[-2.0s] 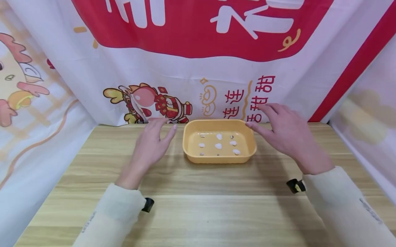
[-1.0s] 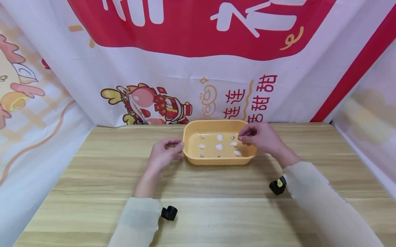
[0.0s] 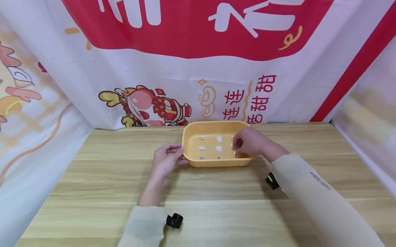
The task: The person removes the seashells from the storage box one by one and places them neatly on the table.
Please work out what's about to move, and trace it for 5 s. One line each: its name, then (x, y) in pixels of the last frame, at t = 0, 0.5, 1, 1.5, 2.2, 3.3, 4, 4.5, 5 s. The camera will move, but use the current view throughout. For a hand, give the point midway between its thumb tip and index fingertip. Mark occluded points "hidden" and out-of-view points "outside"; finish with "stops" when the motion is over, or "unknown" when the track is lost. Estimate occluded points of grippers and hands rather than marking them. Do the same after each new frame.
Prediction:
white seashell: (237, 154) (236, 154) (230, 148) (229, 140) (236, 136) (234, 165) (221, 180) stops
right hand: (232, 151) (232, 154) (227, 149) (227, 141) (232, 137) (231, 165) (218, 182) (214, 183) (214, 184)

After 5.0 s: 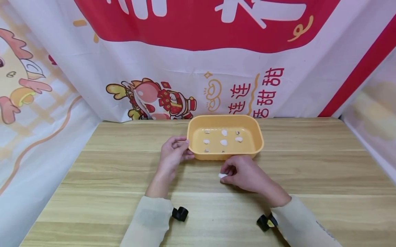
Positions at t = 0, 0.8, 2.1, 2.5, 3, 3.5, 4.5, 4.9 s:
right hand: (218, 178) (220, 178) (229, 165) (234, 155) (234, 141) (224, 142) (220, 148) (220, 149)

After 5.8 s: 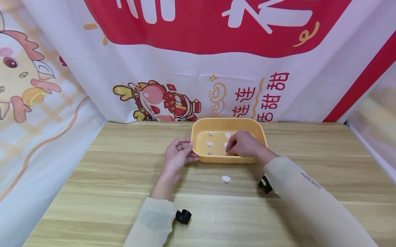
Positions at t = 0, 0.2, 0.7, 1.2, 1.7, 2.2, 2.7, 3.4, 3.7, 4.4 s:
small grey-brown seashell: (226, 154) hidden hidden hidden hidden hidden (228, 153) (230, 151) (232, 151) (240, 158)
right hand: (224, 153) (224, 153) (223, 154) (224, 153) (224, 154) (223, 153) (225, 152) (228, 151) (231, 152) (237, 158)

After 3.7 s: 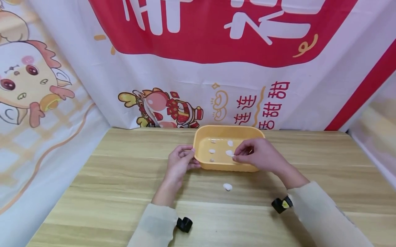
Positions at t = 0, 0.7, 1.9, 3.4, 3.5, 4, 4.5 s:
small grey-brown seashell: (234, 157) (241, 164) (246, 184) stops
right hand: (232, 158) (239, 164) (244, 185) (243, 187) stops

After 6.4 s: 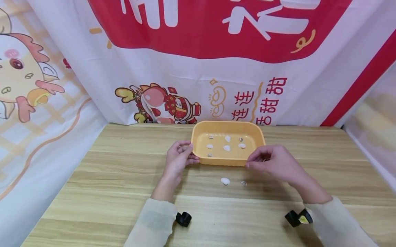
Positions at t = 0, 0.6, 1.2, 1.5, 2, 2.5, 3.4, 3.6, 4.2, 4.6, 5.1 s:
small speckled seashell: (209, 155) (209, 155) (209, 155) (209, 155) (209, 155) (210, 155) (208, 154) (209, 151) (219, 147) (227, 152) (241, 161)
right hand: (244, 163) (237, 155) (217, 151) (210, 152) (207, 154) (207, 155) (205, 153) (206, 150) (216, 148) (224, 152) (239, 161)

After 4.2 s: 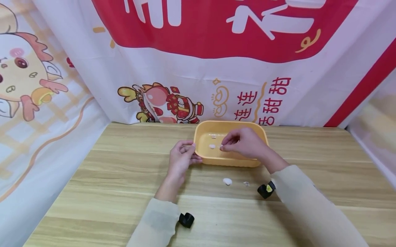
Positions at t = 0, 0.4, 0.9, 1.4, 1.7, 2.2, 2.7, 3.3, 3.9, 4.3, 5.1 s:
small speckled seashell: (222, 147) (229, 152) (243, 161) (255, 175) (260, 180) (263, 182) stops
right hand: (219, 147) (227, 152) (241, 161) (252, 174) (257, 179) (259, 182) stops

